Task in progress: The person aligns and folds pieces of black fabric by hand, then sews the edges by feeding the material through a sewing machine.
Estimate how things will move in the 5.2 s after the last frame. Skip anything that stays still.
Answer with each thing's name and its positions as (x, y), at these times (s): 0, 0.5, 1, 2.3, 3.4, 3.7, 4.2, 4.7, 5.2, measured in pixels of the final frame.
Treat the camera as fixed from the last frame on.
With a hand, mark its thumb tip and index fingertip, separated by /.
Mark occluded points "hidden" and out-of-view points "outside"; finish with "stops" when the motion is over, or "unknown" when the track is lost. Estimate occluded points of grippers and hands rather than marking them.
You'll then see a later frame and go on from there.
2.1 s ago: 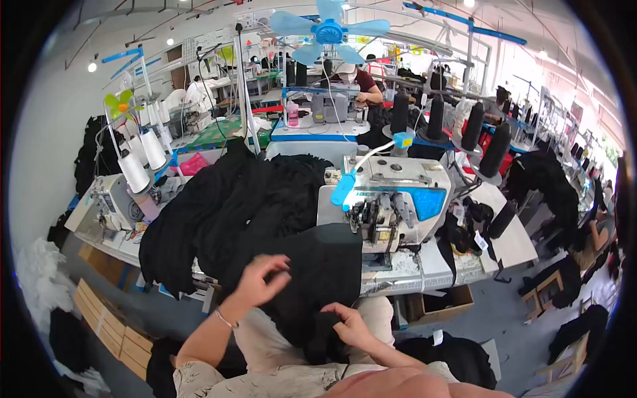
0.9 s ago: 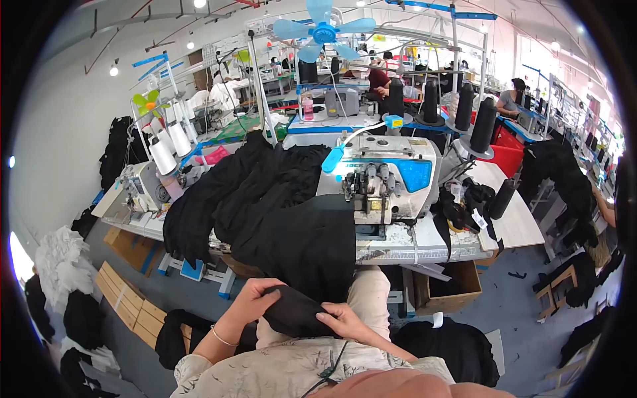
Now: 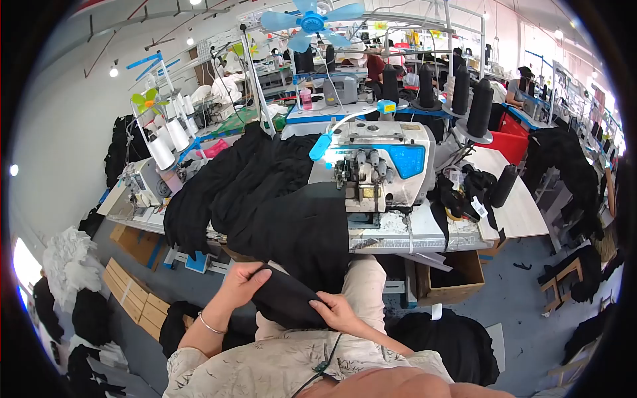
black fabric piece: (301, 249) (315, 231) (311, 219) (316, 217) (303, 232) (302, 223) (301, 223) (301, 217) (300, 214)
left hand: (270, 271)/(270, 279) (299, 199)/(305, 199) (327, 186)/(320, 190) (322, 184)/(317, 168) (291, 220)/(292, 218) (277, 222)/(282, 216) (263, 210)/(264, 207) (270, 200)/(277, 200) (267, 199)/(273, 200)
right hand: (310, 303)/(312, 304) (325, 241)/(323, 238) (327, 233)/(332, 241) (333, 222)/(339, 230) (326, 238)/(321, 240) (327, 244)/(327, 248) (329, 251)/(326, 257) (327, 261)/(326, 257) (328, 232)/(321, 232)

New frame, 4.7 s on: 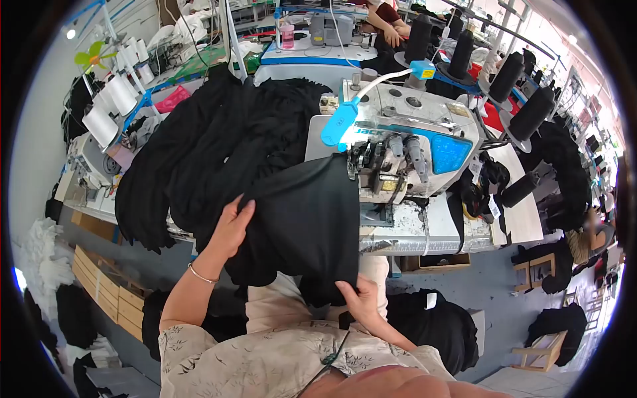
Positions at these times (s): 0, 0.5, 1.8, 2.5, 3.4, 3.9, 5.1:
black fabric piece: (301, 224) (298, 217) (297, 211) (293, 211) (281, 187) (256, 191) (267, 194)
left hand: (252, 200)/(261, 194) (249, 199)/(256, 194) (255, 169)/(255, 172) (255, 197)/(247, 187) (210, 133)/(227, 123) (181, 117)/(178, 107) (321, 272)/(318, 264)
right hand: (338, 283)/(337, 277) (337, 241)/(326, 239) (331, 273)/(327, 273) (334, 255)/(329, 252) (334, 244)/(334, 243) (326, 240)/(327, 242) (325, 278)/(325, 272)

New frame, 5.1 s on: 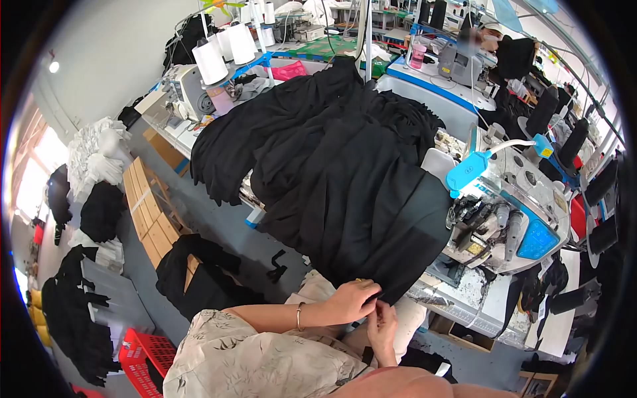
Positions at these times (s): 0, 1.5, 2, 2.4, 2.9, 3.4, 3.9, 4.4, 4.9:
black fabric piece: (358, 204) (371, 227) (381, 216) (367, 208) (368, 212) (367, 214) (364, 258) (355, 289) (354, 311)
left hand: (374, 302)/(376, 293) (308, 234)/(321, 233) (327, 182)/(340, 187) (292, 113)/(292, 101) (365, 289)/(365, 286) (334, 287)/(336, 285) (321, 351)/(324, 348) (316, 367)/(332, 365) (316, 390)/(332, 389)
right hand: (372, 308)/(375, 303) (394, 290)/(388, 287) (418, 264)/(413, 265) (383, 285)/(385, 292) (366, 313)/(374, 302) (366, 310)/(371, 309) (335, 345)/(338, 333) (333, 369)/(335, 357) (335, 387)/(339, 374)

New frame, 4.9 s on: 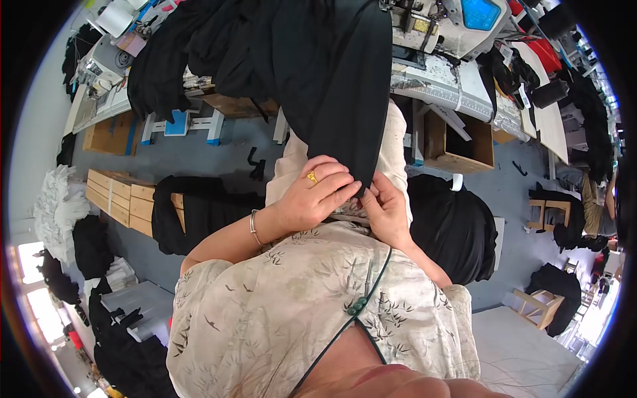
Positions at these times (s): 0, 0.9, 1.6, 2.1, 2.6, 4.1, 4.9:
black fabric piece: (328, 80) (289, 27) (308, 37) (315, 28) (310, 21) (376, 136) (204, 211)
left hand: (341, 201)/(356, 183) (281, 146)/(290, 144) (339, 163)/(347, 161) (353, 137)/(358, 132) (372, 58)/(377, 53) (253, 127)/(244, 127) (234, 210)/(232, 210)
right hand: (359, 190)/(354, 171) (337, 83)/(325, 85) (381, 31)/(371, 29) (379, 31)/(372, 24) (369, 64)/(352, 61) (538, 113)/(537, 104) (262, 101)/(217, 104)

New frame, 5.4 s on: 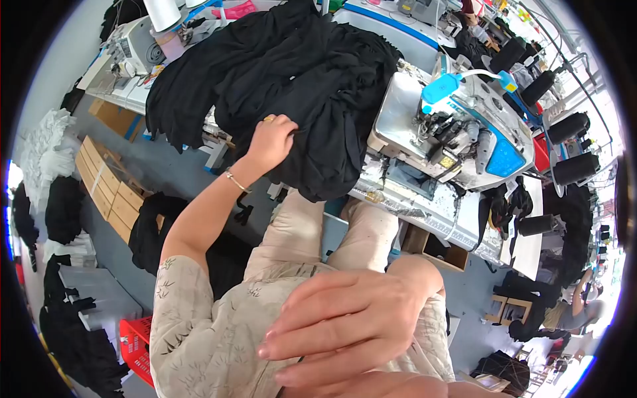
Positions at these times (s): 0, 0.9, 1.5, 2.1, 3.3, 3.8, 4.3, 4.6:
black fabric piece: (323, 124) (368, 123) (320, 114) (305, 113) (261, 94) (247, 91) (228, 68) (257, 64)
left hand: (291, 138)/(294, 128) (336, 81)/(342, 89) (283, 81)/(287, 85) (258, 101)/(260, 94) (232, 92)/(231, 87) (224, 78)/(218, 73) (172, 47)/(182, 48) (186, 80)/(183, 77)
right hand: (341, 380)/(300, 370) (418, 294)/(405, 295) (493, 246)/(540, 213) (369, 160)/(366, 156) (347, 194)/(329, 173) (324, 179)/(307, 163) (348, 179)/(330, 160) (357, 179)/(341, 163)

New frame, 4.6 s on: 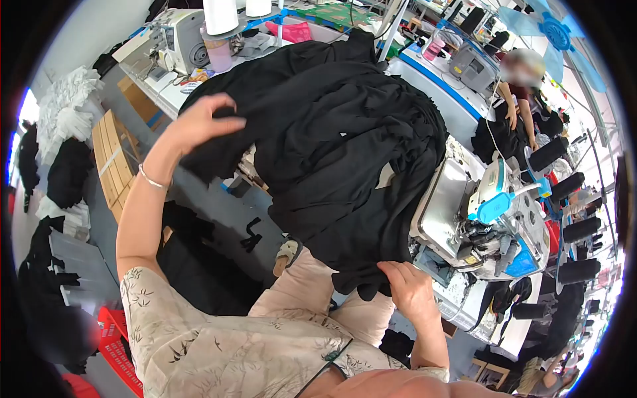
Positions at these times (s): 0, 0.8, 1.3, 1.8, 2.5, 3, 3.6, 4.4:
black fabric piece: (348, 169) (335, 195) (332, 211) (318, 200) (275, 241) (277, 233) (270, 253) (311, 235)
left hand: (237, 121)/(234, 114) (224, 158)/(232, 159) (257, 188)/(253, 185) (236, 210)/(238, 212) (235, 210)/(243, 208) (264, 176)/(273, 184) (265, 204)/(279, 192) (283, 213)/(286, 206)
right hand: (395, 279)/(386, 264) (385, 309)/(375, 299) (374, 388)/(350, 385) (358, 333)/(336, 318) (324, 242)/(312, 229) (330, 251)/(334, 231) (308, 246)/(315, 217) (373, 217)/(371, 193)

